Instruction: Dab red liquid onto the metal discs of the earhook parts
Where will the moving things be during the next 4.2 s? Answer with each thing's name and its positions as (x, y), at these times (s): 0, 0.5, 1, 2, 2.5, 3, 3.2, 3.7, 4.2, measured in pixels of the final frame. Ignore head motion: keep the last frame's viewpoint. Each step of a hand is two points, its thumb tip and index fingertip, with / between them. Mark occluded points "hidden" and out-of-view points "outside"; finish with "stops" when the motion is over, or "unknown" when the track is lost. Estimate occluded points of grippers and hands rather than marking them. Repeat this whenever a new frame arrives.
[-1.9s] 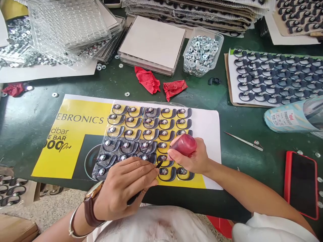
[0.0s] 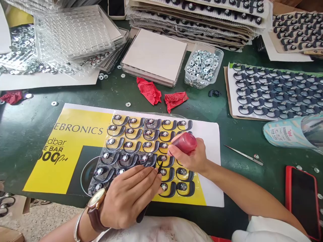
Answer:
red squeeze bottle: (184, 143) (185, 144) (182, 151) (224, 135) (229, 139) (229, 139) (229, 139) (229, 139) (231, 139)
black tweezers: (150, 192) (145, 180) (138, 163) (130, 172) (190, 173) (189, 174) (188, 173) (202, 196) (130, 150)
left hand: (155, 191)/(163, 180) (151, 175)/(160, 172) (151, 162)/(156, 164) (134, 174)/(146, 164) (161, 176)/(172, 155) (157, 171)/(161, 164) (157, 170)/(160, 164) (156, 171)/(160, 165) (145, 161)/(153, 151)
right hand: (168, 150)/(172, 151) (169, 152)/(173, 151) (166, 159)/(171, 155) (235, 139)/(220, 125) (178, 172)/(177, 167) (177, 171)/(173, 165) (175, 169)/(172, 164) (187, 180)/(185, 175) (235, 145)/(218, 132)

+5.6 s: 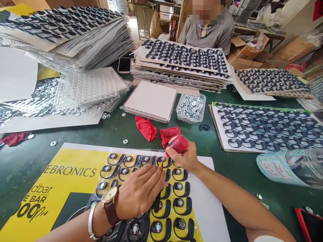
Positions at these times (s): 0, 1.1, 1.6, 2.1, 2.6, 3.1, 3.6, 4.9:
red squeeze bottle: (178, 145) (178, 143) (176, 144) (178, 143) (180, 142) (179, 144) (174, 147) (178, 159)
black tweezers: (159, 192) (161, 191) (161, 191) (159, 190) (153, 181) (147, 168) (146, 158) (151, 205)
left hand: (163, 185)/(167, 175) (165, 185)/(168, 175) (166, 186)/(169, 175) (165, 184)/(168, 175) (156, 177)/(165, 171) (156, 165)/(162, 165) (155, 158)/(158, 158) (155, 200)/(163, 190)
right hand: (166, 149)/(169, 149) (167, 146)/(171, 150) (166, 147)/(169, 149) (167, 146)/(171, 149) (170, 144)/(173, 150) (169, 146)/(172, 153) (162, 152)/(171, 151) (165, 163)/(169, 158)

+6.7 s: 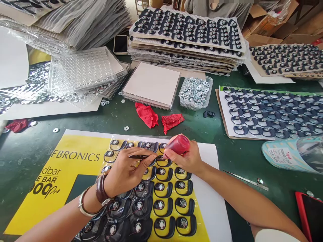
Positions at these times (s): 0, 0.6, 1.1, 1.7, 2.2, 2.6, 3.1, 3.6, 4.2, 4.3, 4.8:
red squeeze bottle: (178, 146) (181, 162) (179, 161) (180, 157) (181, 157) (184, 158) (180, 162) (188, 129) stops
black tweezers: (144, 157) (149, 212) (151, 213) (151, 210) (150, 208) (145, 198) (144, 169) (137, 184) (139, 181) stops
left hand: (153, 158)/(157, 159) (157, 206)/(163, 193) (157, 207)/(164, 194) (157, 207)/(164, 193) (155, 202)/(164, 192) (152, 192)/(162, 187) (153, 171)/(157, 174) (144, 180)/(158, 171) (146, 181)/(158, 170) (146, 181)/(158, 170) (149, 179)/(159, 171)
right hand: (165, 152)/(169, 148) (167, 167)/(172, 158) (165, 166)/(170, 160) (167, 163)/(172, 158) (167, 162)/(172, 160) (170, 161)/(174, 160) (166, 169)/(170, 164) (196, 130)/(184, 122) (172, 175)/(164, 172) stops

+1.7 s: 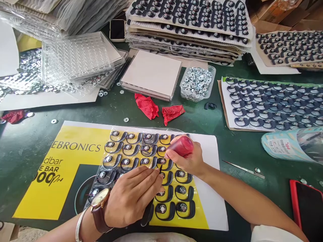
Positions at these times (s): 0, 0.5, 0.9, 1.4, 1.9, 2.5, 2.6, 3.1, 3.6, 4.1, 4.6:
red squeeze bottle: (180, 147) (181, 146) (185, 147) (181, 151) (189, 119) stops
black tweezers: (152, 195) (151, 193) (146, 185) (144, 158) (138, 171) (139, 169) (139, 169) (141, 167) (140, 159) (140, 164) (141, 164)
left hand: (158, 192)/(165, 180) (156, 188)/(165, 179) (152, 179)/(163, 174) (153, 160)/(157, 162) (144, 168)/(159, 159) (146, 169)/(158, 158) (147, 169)/(158, 158) (149, 167)/(159, 159) (152, 161)/(158, 156) (149, 166)/(159, 159) (150, 166)/(159, 159)
right hand: (167, 152)/(172, 148) (167, 151)/(172, 149) (170, 150)/(174, 150) (166, 157)/(170, 153) (196, 121)/(184, 113) (172, 164)/(164, 161) (172, 164)/(164, 161) (171, 165)/(164, 161) stops

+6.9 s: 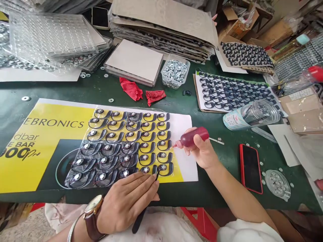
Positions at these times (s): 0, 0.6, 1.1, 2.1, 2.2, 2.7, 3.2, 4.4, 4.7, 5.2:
red squeeze bottle: (193, 138) (182, 156) (181, 157) (182, 155) (184, 154) (183, 152) (187, 151) (183, 140) (181, 142) (184, 139)
black tweezers: (145, 205) (159, 205) (160, 205) (158, 204) (158, 204) (158, 204) (153, 198) (155, 185) (157, 183) (154, 179)
left hand: (155, 195)/(161, 185) (164, 199)/(168, 188) (165, 199)/(168, 188) (164, 198)/(168, 187) (164, 198)/(168, 187) (164, 197)/(167, 186) (161, 189)/(166, 182) (161, 179)/(165, 170) (163, 178)/(167, 169) (160, 173)/(166, 167)
right hand: (191, 135)/(185, 137) (170, 163)/(173, 154) (167, 163)/(171, 156) (167, 161)/(172, 155) (169, 159)/(174, 154) (168, 156)/(174, 154) (171, 156)/(176, 153) (170, 147)/(173, 141) (167, 150)/(172, 143) (170, 145)/(174, 140)

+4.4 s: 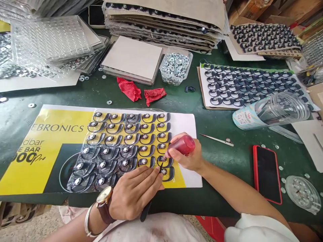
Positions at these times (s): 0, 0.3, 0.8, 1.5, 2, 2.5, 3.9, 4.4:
red squeeze bottle: (182, 146) (179, 148) (182, 145) (182, 142) (182, 145) (181, 148) (178, 133) (178, 132)
black tweezers: (151, 194) (153, 193) (150, 188) (145, 180) (142, 168) (143, 155) (156, 173) (154, 171)
left hand: (158, 187)/(163, 178) (160, 187)/(165, 177) (157, 182)/(164, 175) (153, 174)/(161, 170) (153, 165)/(160, 165) (155, 155)/(157, 157) (155, 173)/(163, 162) (156, 167)/(163, 159)
right hand: (168, 153)/(172, 145) (165, 156)/(170, 147) (168, 150)/(173, 144) (169, 147)/(173, 146) (167, 152)/(172, 149) (167, 156)/(174, 151) (165, 139)/(169, 131) (165, 136)/(169, 132)

